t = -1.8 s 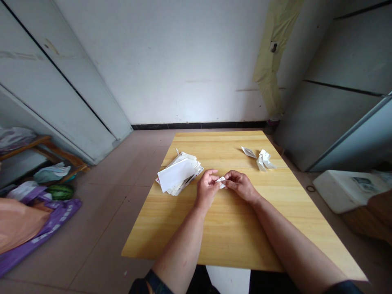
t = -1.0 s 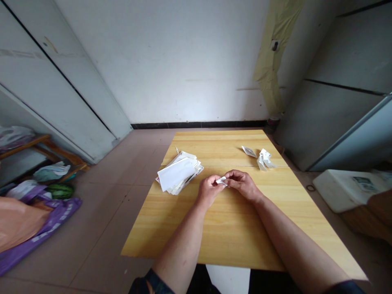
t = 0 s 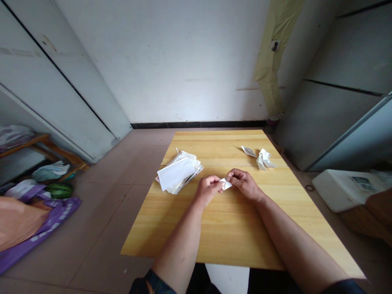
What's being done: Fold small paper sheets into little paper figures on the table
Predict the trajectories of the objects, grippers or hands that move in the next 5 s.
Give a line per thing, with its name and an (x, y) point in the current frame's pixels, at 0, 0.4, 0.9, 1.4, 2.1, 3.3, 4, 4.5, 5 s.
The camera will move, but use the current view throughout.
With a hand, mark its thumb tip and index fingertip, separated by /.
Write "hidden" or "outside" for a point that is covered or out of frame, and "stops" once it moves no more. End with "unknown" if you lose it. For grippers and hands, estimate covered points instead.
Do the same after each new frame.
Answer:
left hand: (225, 184)/(224, 186) (223, 183)/(222, 187) (227, 186)/(223, 178) (217, 183)/(216, 174) (216, 183)/(218, 184) (216, 184)/(217, 180) stops
right hand: (227, 178)/(229, 181) (225, 179)/(227, 182) (225, 177)/(227, 180) (227, 182)/(227, 185) (224, 186)/(219, 183) (228, 191)/(218, 185) (230, 192)/(222, 188) (229, 192)/(218, 185) (228, 189)/(220, 183)

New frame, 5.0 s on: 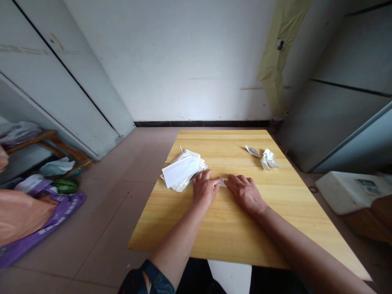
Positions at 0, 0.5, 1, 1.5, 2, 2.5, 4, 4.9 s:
left hand: (218, 183)/(222, 179) (219, 183)/(222, 179) (221, 189)/(223, 180) (221, 188)/(222, 179) (221, 191)/(225, 180) (216, 192)/(226, 184) (215, 193)/(226, 187) (220, 180)/(223, 182)
right hand: (233, 188)/(224, 182) (231, 187)/(222, 180) (234, 187)/(227, 181) (225, 193)/(220, 184) (227, 194)/(220, 185) (229, 194)/(220, 183) (233, 191)/(225, 185) (224, 181)/(222, 180)

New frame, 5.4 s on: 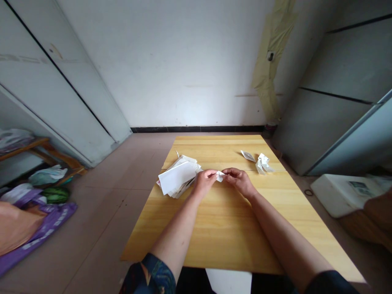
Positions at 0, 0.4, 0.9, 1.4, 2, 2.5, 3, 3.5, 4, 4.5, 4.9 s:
left hand: (218, 175)/(220, 175) (223, 175)/(224, 175) (223, 177)/(224, 178) (222, 176)/(223, 178) (223, 175)/(223, 177) (223, 175)/(223, 176) (220, 173)/(221, 173) (218, 171)/(218, 170) (215, 169)/(214, 169) (214, 168)/(211, 169) (214, 168)/(210, 169)
right hand: (224, 176)/(222, 174) (225, 174)/(226, 175) (225, 175)/(227, 178) (225, 175)/(227, 178) (226, 175)/(228, 178) (227, 175)/(229, 177) (228, 173)/(229, 175) (228, 172)/(229, 173) (230, 172)/(231, 173) stops

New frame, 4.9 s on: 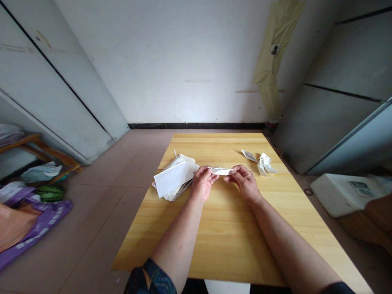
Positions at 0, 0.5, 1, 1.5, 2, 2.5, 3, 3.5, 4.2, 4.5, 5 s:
small folded white paper boat: (222, 171) (223, 173) (226, 173) (227, 173) (225, 174) (223, 174) (223, 174) (226, 175) (224, 176) (224, 178) (221, 179)
left hand: (213, 169)/(210, 170) (215, 170)/(212, 171) (218, 171)/(217, 171) (224, 175)/(220, 170) (224, 176)/(222, 178) (222, 175)/(220, 177) (218, 173)/(220, 177) (221, 174)/(223, 178) (221, 173)/(221, 173) stops
right hand: (232, 171)/(233, 172) (230, 173)/(234, 171) (226, 176)/(228, 175) (227, 176)/(230, 177) (227, 177)/(228, 178) (226, 178)/(227, 178) (228, 179)/(230, 180) (227, 178)/(229, 179) (226, 178)/(225, 178) (228, 175)/(225, 179) (222, 181)/(221, 181)

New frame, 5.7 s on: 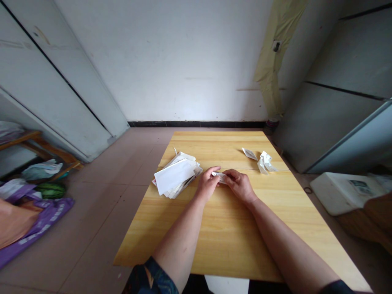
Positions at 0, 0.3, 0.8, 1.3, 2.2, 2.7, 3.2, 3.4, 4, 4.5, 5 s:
small folded white paper boat: (222, 177) (222, 178) (222, 175) (222, 175) (225, 175) (224, 173) (247, 158) (251, 156) (255, 158) stops
left hand: (219, 178)/(221, 167) (219, 180)/(221, 167) (220, 174)/(221, 169) (217, 169)/(221, 172) (220, 173)/(220, 173) (222, 175)/(220, 170) (220, 173)/(218, 167) (220, 173)/(218, 168) (221, 173)/(218, 169) (224, 176)/(222, 170) (191, 177)/(188, 168)
right hand: (224, 177)/(221, 176) (225, 175)/(223, 177) (226, 183)/(226, 173) (229, 178)/(231, 178) (232, 176)/(234, 175) (232, 177)/(233, 176) (254, 163)/(254, 164) (258, 163)/(258, 164) (257, 164)/(261, 167) (251, 161)/(252, 159) (225, 173)/(224, 172)

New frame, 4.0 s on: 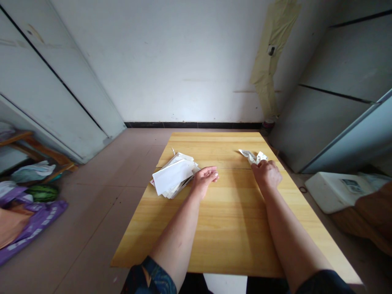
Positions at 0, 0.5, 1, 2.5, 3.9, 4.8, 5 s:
white paper sheet with blue back: (173, 176) (173, 176) (172, 175) (220, 173) stops
left hand: (219, 173)/(216, 169) (222, 176)/(220, 170) (189, 177)/(187, 168) (210, 177)/(218, 175) (212, 175)/(216, 169) (213, 177)/(216, 173) (214, 177)/(216, 173)
right hand: (254, 164)/(257, 167) (248, 161)/(249, 159) (223, 173)/(222, 172) (228, 178)/(224, 176) (232, 174)/(228, 174) stops

